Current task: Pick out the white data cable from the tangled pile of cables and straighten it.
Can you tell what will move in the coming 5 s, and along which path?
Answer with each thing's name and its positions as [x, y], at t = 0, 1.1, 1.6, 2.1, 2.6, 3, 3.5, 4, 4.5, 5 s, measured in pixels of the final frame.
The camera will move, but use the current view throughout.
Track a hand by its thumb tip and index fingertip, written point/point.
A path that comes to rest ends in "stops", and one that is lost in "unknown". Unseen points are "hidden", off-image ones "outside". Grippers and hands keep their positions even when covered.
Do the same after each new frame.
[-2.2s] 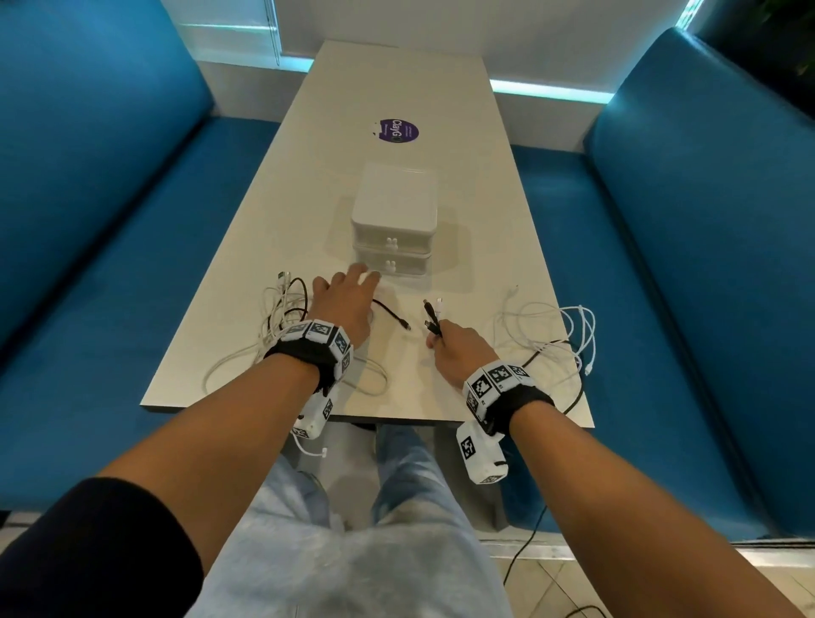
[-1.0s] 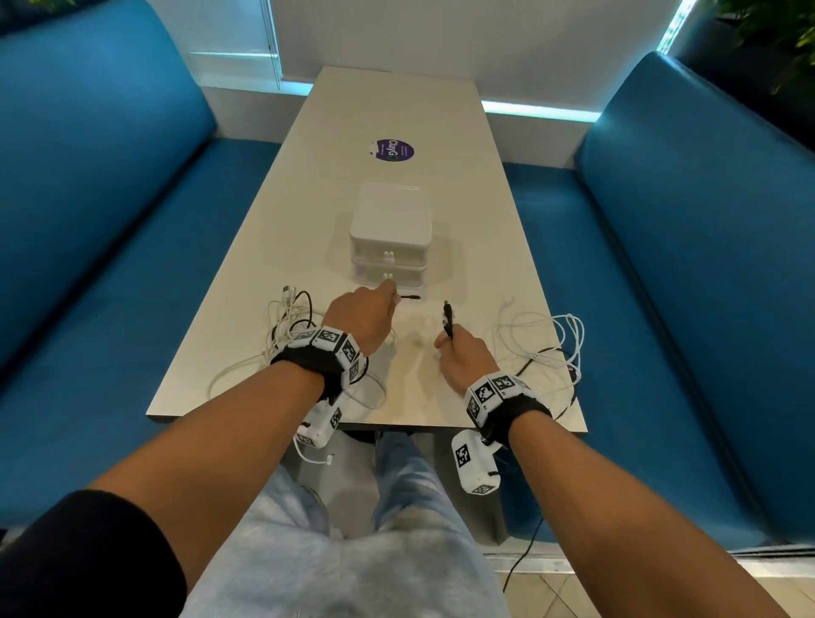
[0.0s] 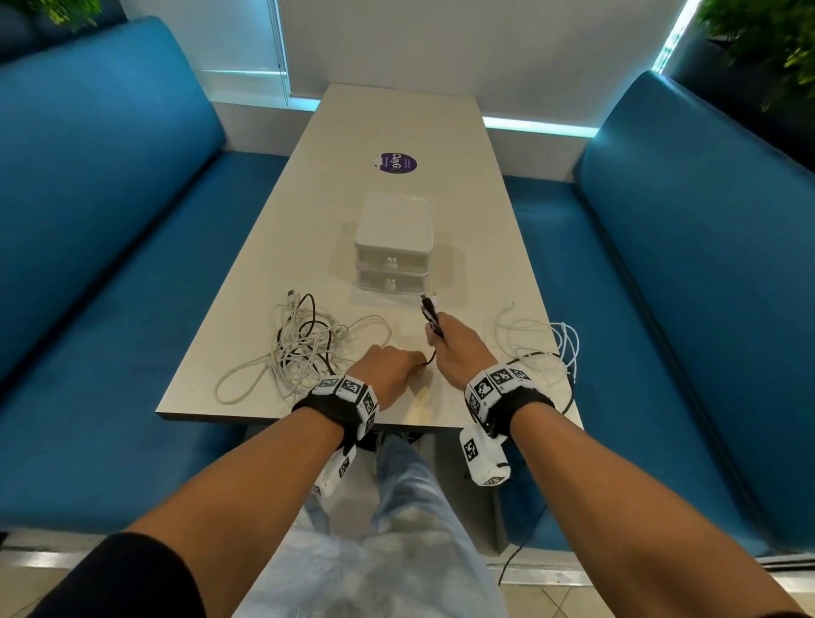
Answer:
bunch of black and white cables: [540, 349] [532, 352] [553, 360] [558, 359] [552, 360] [556, 363] [547, 362] [564, 356] [539, 359] [555, 359]
black data cable: [313, 331] [317, 330] [388, 345] [395, 326] [308, 328] [412, 340] [302, 318] [420, 344] [455, 308] [430, 345]
left hand: [413, 365]/[415, 372] [394, 349]/[400, 356] [366, 347]/[371, 346] [371, 353]/[389, 306] [422, 329]/[422, 330] [392, 340]/[395, 343] [415, 340]/[411, 341] [381, 340]/[384, 352] [389, 350]/[390, 355] [390, 350]/[389, 355]
right hand: [430, 331]/[431, 337] [413, 352]/[412, 344] [477, 351]/[478, 350] [483, 352]/[479, 344] [448, 336]/[444, 335] [464, 343]/[465, 342] [430, 345]/[425, 344] [492, 345]/[486, 341] [419, 356]/[414, 354] [476, 351]/[471, 351]

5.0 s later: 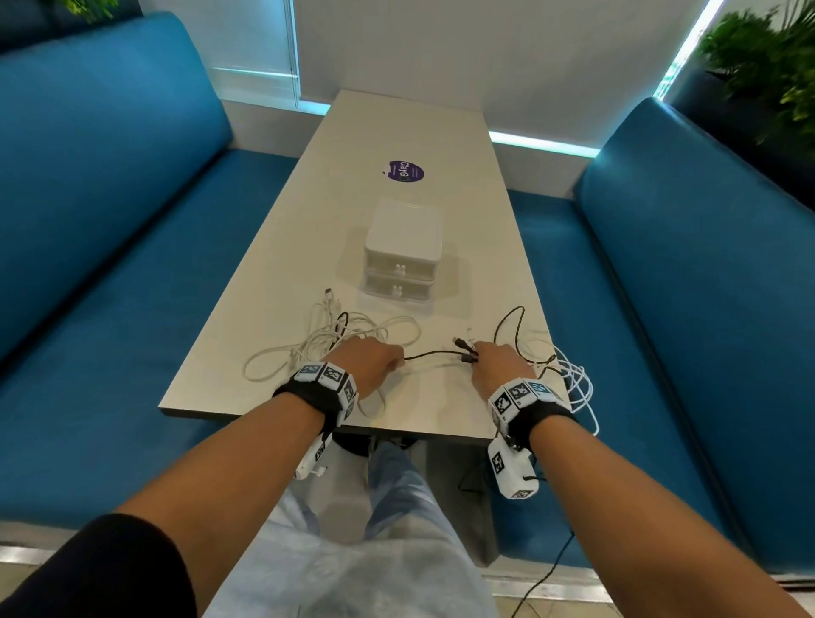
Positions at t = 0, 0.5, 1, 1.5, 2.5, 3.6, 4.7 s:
bunch of black and white cables: [558, 372] [537, 373] [543, 367] [540, 366] [547, 365] [556, 366] [568, 387]
black data cable: [436, 353] [492, 341] [494, 328] [495, 329] [496, 328] [503, 321] [551, 362]
left hand: [395, 356]/[393, 361] [394, 360]/[390, 365] [394, 358]/[391, 364] [397, 352]/[390, 363] [377, 357]/[395, 343] [382, 355]/[396, 351] [384, 342]/[398, 340]
right hand: [480, 360]/[475, 360] [427, 363]/[425, 360] [449, 354]/[449, 351] [435, 358]/[435, 353] [459, 350]/[459, 347] [470, 349]/[464, 339] [458, 369]/[464, 369]

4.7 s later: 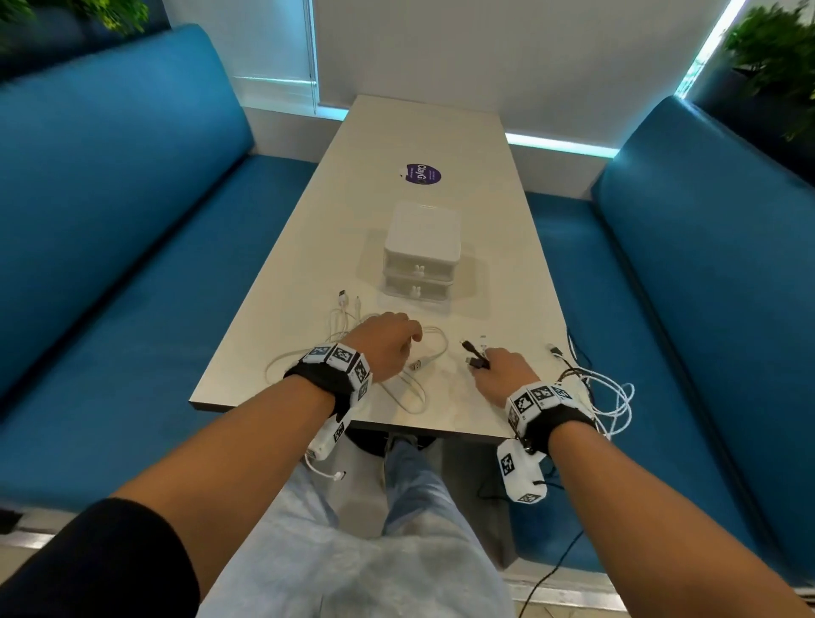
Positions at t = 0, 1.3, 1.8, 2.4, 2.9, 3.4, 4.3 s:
bunch of black and white cables: [588, 387] [563, 379] [556, 382] [560, 380] [567, 381] [572, 379] [563, 376]
black data cable: [570, 362] [558, 357] [551, 356] [552, 355] [554, 358] [560, 360] [550, 352]
tangled white cables: [357, 336] [375, 328] [356, 324] [366, 315] [368, 325] stops
left hand: [404, 341]/[417, 338] [376, 342]/[371, 288] [341, 365]/[352, 363] [387, 346]/[397, 351] [423, 353]/[425, 358] [417, 357]/[408, 369] [413, 360]/[403, 372]
right hand: [476, 368]/[483, 369] [440, 378]/[433, 387] [432, 380]/[430, 387] [437, 353]/[427, 364] [439, 339]/[435, 356] [466, 349]/[468, 348] [426, 355]/[423, 356]

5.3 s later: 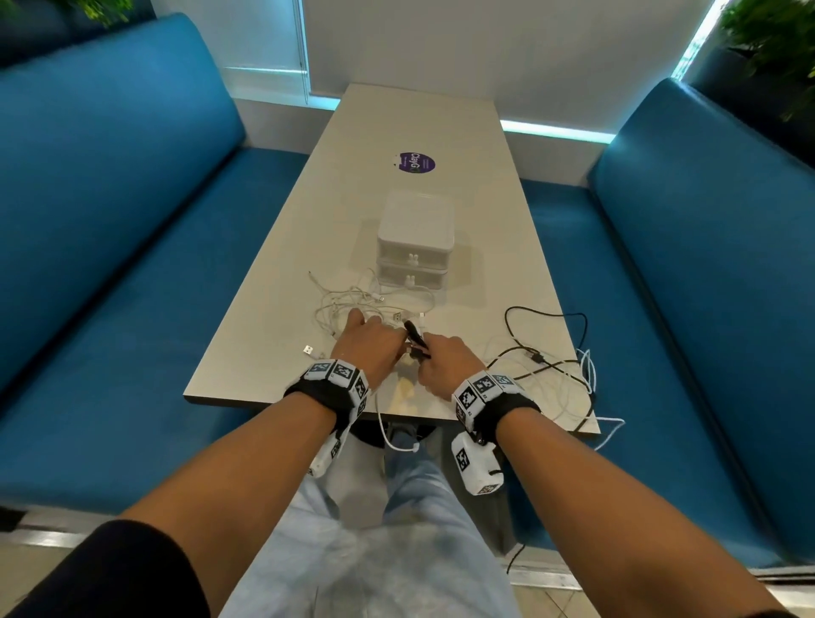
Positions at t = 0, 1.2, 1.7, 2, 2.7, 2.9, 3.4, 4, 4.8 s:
bunch of black and white cables: [550, 367] [551, 364] [574, 358] [553, 362] [553, 360] [549, 362] [551, 360] [574, 358] [555, 360]
black data cable: [530, 347] [528, 345] [548, 335] [532, 344] [533, 344] [528, 344] [530, 345] [556, 336] [536, 339]
tangled white cables: [357, 313] [360, 311] [358, 307] [359, 308] [359, 310] [361, 307] [362, 308] [389, 317] [381, 332]
left hand: [389, 344]/[392, 352] [396, 351]/[405, 354] [379, 340]/[387, 348] [394, 351]/[404, 359] [402, 344]/[407, 346] [403, 344]/[399, 355] [417, 341]/[410, 351] [383, 297]/[384, 288] [355, 307]/[369, 296]
right hand: [426, 362]/[422, 359] [442, 364]/[429, 360] [494, 349]/[491, 348] [445, 359]/[433, 353] [448, 351]/[434, 344] [440, 356]/[429, 356] [443, 355]/[434, 356] [495, 336]/[491, 331] [443, 335]/[444, 339]

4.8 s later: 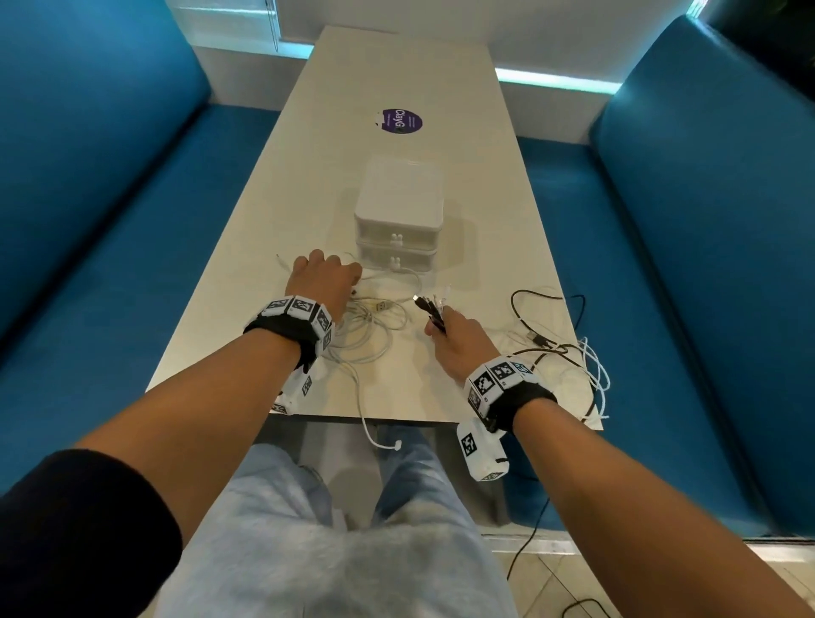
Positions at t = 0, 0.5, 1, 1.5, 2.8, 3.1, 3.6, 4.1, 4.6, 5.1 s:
bunch of black and white cables: [555, 352] [546, 354] [542, 347] [540, 341] [550, 352] [552, 351] [550, 348] [548, 347] [554, 334] [544, 347]
tangled white cables: [364, 321] [350, 320] [364, 305] [362, 301] [369, 294] [369, 297] [366, 304] [354, 307] [347, 317] [352, 316]
left hand: [333, 294]/[349, 281] [309, 303]/[306, 285] [301, 306]/[301, 289] [341, 239]/[330, 241] [410, 320]/[413, 325] [400, 322]/[404, 331] [421, 332]/[408, 346] [397, 337]/[398, 350] [396, 324]/[394, 333] [401, 329]/[402, 341]
right hand: [432, 326]/[433, 329] [373, 357]/[404, 364] [427, 312]/[434, 306] [435, 302]/[424, 297] [423, 305]/[424, 321] [434, 312]/[439, 319] [451, 322]/[451, 320] [405, 314]/[412, 327] [455, 314]/[458, 313] [430, 333]/[428, 329]

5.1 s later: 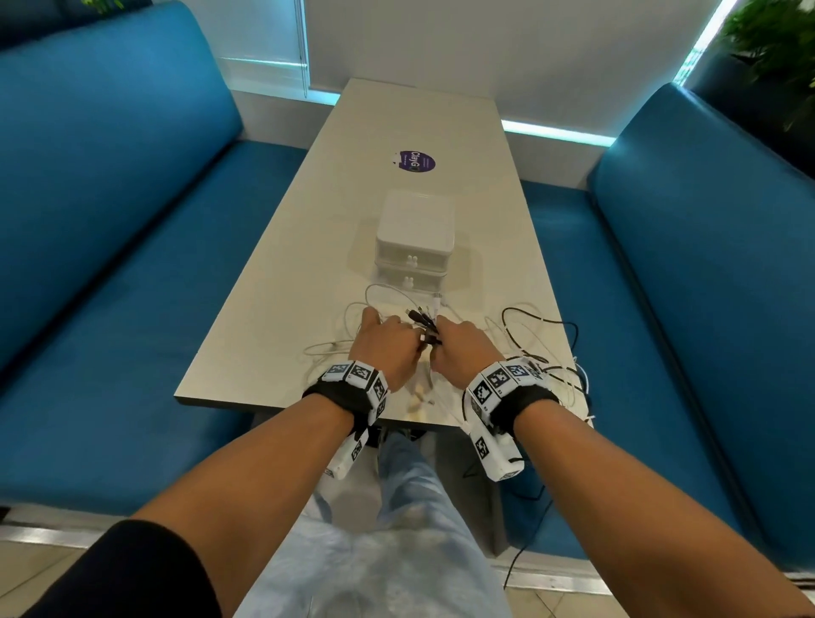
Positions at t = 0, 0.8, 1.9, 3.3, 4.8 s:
black data cable: [530, 344] [537, 344] [529, 344] [548, 332] [533, 341]
tangled white cables: [369, 326] [372, 329] [388, 328] [404, 343] [400, 349]
left hand: [413, 340]/[413, 351] [399, 345]/[405, 347] [402, 340]/[409, 348] [381, 342]/[411, 315] [405, 340]/[413, 330]
right hand: [440, 344]/[438, 340] [460, 337]/[454, 321] [444, 348]/[439, 347] [480, 343]/[477, 343] [477, 355]/[477, 356]

